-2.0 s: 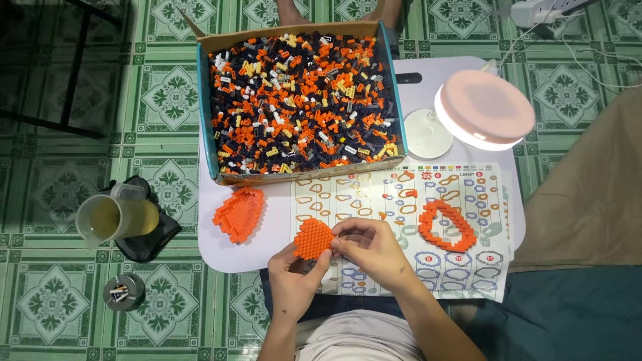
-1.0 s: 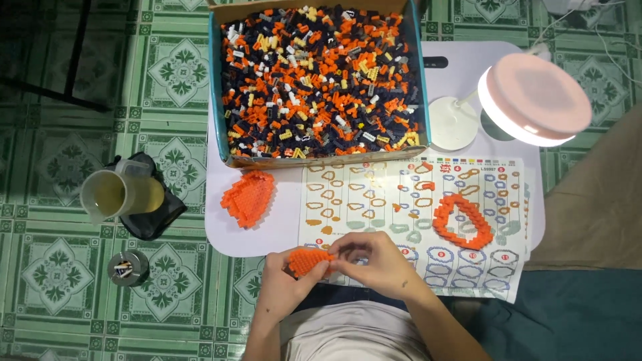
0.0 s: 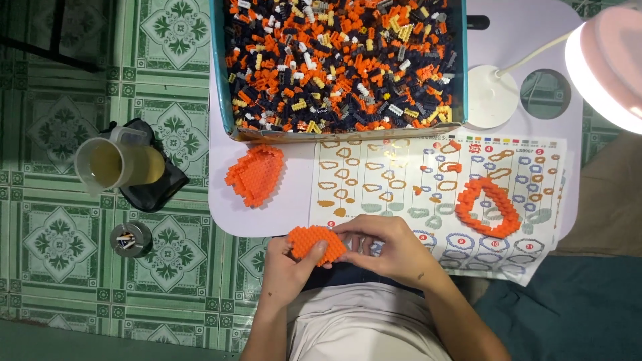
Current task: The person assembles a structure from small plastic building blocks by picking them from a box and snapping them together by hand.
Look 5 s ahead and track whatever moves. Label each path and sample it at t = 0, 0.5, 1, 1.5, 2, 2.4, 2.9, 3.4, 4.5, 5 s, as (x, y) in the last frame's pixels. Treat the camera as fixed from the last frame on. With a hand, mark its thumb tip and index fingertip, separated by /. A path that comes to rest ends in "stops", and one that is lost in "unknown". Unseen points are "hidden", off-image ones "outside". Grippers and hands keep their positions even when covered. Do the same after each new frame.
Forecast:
flat orange block assembly: (316, 245) (319, 246) (320, 245) (321, 243) (333, 243) (335, 245) (335, 246) (333, 250) (331, 247) (327, 241)
tiny orange brick: (417, 190) (417, 190) (417, 190) (416, 190) (397, 202) (359, 236) (357, 236) (354, 237) (351, 235) (348, 231)
left hand: (321, 248)/(325, 248) (323, 247)/(329, 247) (326, 246)/(333, 244) (328, 247)/(332, 243) (341, 247)/(341, 247) (347, 252)/(346, 250) (347, 253)/(342, 250) (347, 255)/(347, 247) (342, 250)/(342, 242) (340, 246)/(337, 240)
right hand: (345, 260)/(335, 233) (349, 261)/(338, 234) (352, 262)/(341, 232) (427, 196)/(428, 184) (407, 211)/(399, 199) (369, 249)/(363, 236) (367, 248)/(360, 238) (363, 252)/(355, 242) (356, 242)/(352, 231) (354, 242)/(350, 229)

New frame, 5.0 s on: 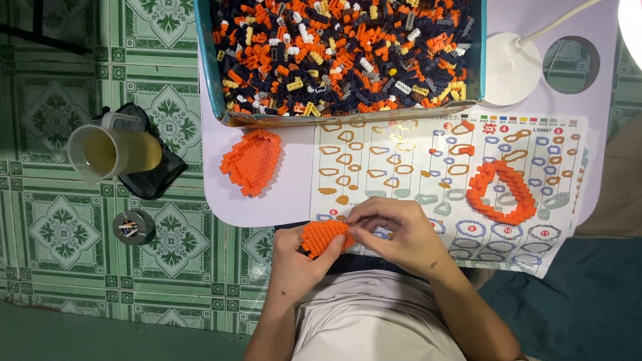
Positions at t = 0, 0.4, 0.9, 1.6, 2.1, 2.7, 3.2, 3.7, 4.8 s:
flat orange block assembly: (325, 237) (317, 229) (317, 225) (317, 223) (311, 226) (315, 222) (323, 226) (303, 222) (305, 219)
tiny orange brick: (464, 149) (464, 149) (464, 149) (464, 149) (464, 149) (464, 149) (414, 180) (372, 206) (366, 199)
left hand: (338, 241)/(335, 236) (330, 223)/(326, 237) (328, 216)/(331, 236) (333, 215)/(323, 244) (323, 219)/(318, 246) (318, 227)/(314, 237) (334, 235)/(333, 229) (315, 224)/(315, 231) (311, 223)/(312, 226)
right hand: (352, 238)/(348, 224) (351, 230)/(344, 220) (348, 237)/(340, 219) (350, 231)/(340, 218) (384, 204)/(380, 199) (481, 140)/(476, 127) (417, 189)/(411, 180) (376, 214)/(367, 203) (373, 206)/(365, 196)

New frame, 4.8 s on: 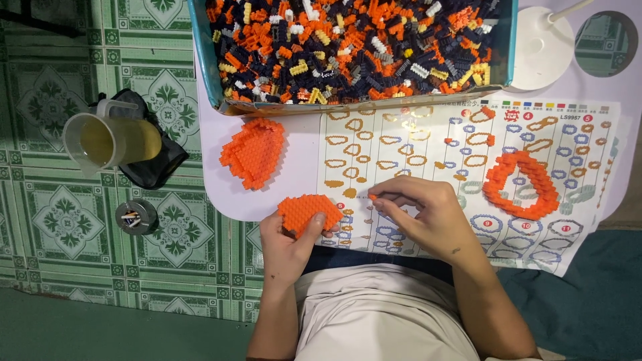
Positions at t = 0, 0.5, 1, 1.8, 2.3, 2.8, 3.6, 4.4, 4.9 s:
flat orange block assembly: (309, 215) (308, 215) (307, 214) (310, 213) (310, 211) (312, 214) (314, 215) (322, 219) (323, 219)
tiny orange brick: (373, 198) (372, 197) (372, 195) (374, 195) (374, 193) (368, 199) (363, 200) (354, 214) (355, 212)
left hand: (315, 219)/(316, 222) (319, 218)/(319, 222) (322, 217)/(320, 228) (325, 214)/(324, 231) (323, 216)/(326, 230) (330, 217)/(327, 229) (334, 214)/(332, 222) (342, 221)/(340, 226) (346, 220)/(342, 224)
right hand: (380, 202)/(372, 192) (379, 201)/(371, 193) (378, 203)/(370, 193) (379, 201)/(371, 191) (380, 199)/(372, 191) (374, 206)/(366, 197) (370, 209)/(361, 200) (362, 217)/(354, 210) (362, 219)/(356, 210)

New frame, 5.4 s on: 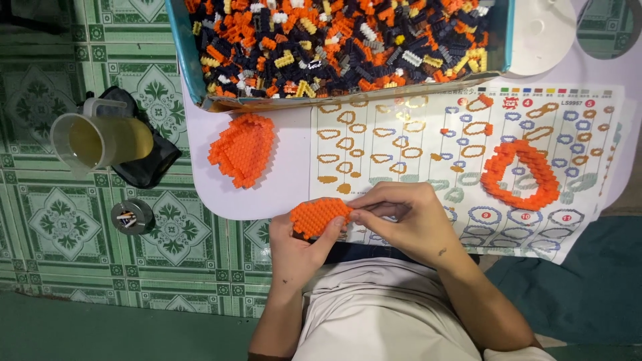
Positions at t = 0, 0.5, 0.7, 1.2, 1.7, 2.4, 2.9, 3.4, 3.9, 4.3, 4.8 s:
flat orange block assembly: (320, 217) (319, 218) (318, 219) (316, 221) (303, 216) (316, 219) (322, 219) stops
tiny orange brick: (488, 129) (488, 129) (488, 129) (488, 129) (483, 131) (408, 174) (353, 206) stops
left hand: (345, 219)/(339, 210) (345, 222)/(342, 223) (342, 224)/(339, 228) (332, 229)/(333, 222) (319, 223)/(314, 204) (332, 226)/(331, 220) (337, 228)/(337, 225) (338, 224)/(339, 227) (342, 221)/(339, 232) stops
right hand: (356, 217)/(350, 206) (359, 222)/(352, 209) (358, 225)/(352, 210) (356, 228)/(352, 216) (478, 139)/(488, 127) (383, 198)/(375, 189) (361, 215)/(356, 206) stops

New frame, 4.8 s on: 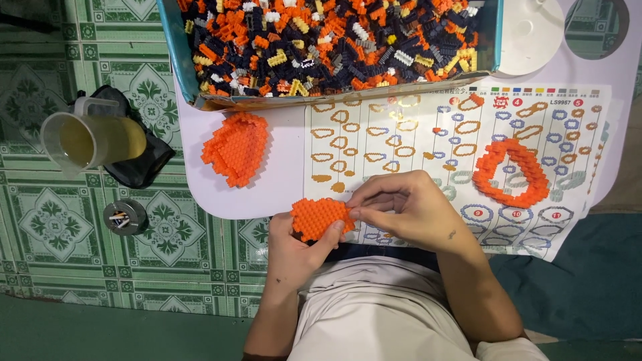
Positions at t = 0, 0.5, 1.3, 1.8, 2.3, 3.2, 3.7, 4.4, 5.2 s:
left hand: (340, 222)/(337, 236) (341, 220)/(335, 233) (342, 218)/(338, 227) (344, 219)/(339, 227) (344, 224)/(338, 228) (341, 222)/(337, 234) (340, 218)/(334, 229) (322, 212)/(316, 241) (333, 225)/(321, 251)
right hand: (360, 218)/(351, 208) (359, 214)/(352, 207) (360, 214)/(353, 207) (362, 213)/(357, 207) (362, 212)/(356, 208) (361, 213)/(355, 206) (354, 212)/(348, 204) (343, 208)/(337, 184) (355, 211)/(350, 198)

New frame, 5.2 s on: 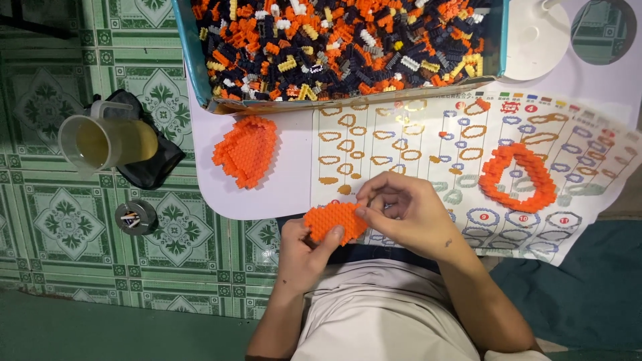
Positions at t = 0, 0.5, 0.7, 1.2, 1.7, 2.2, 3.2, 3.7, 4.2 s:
flat orange block assembly: (335, 222) (332, 215) (329, 211) (326, 207) stops
left hand: (341, 227)/(328, 252) (332, 209)/(343, 238) (326, 206)/(341, 235) (315, 202)/(335, 221) stops

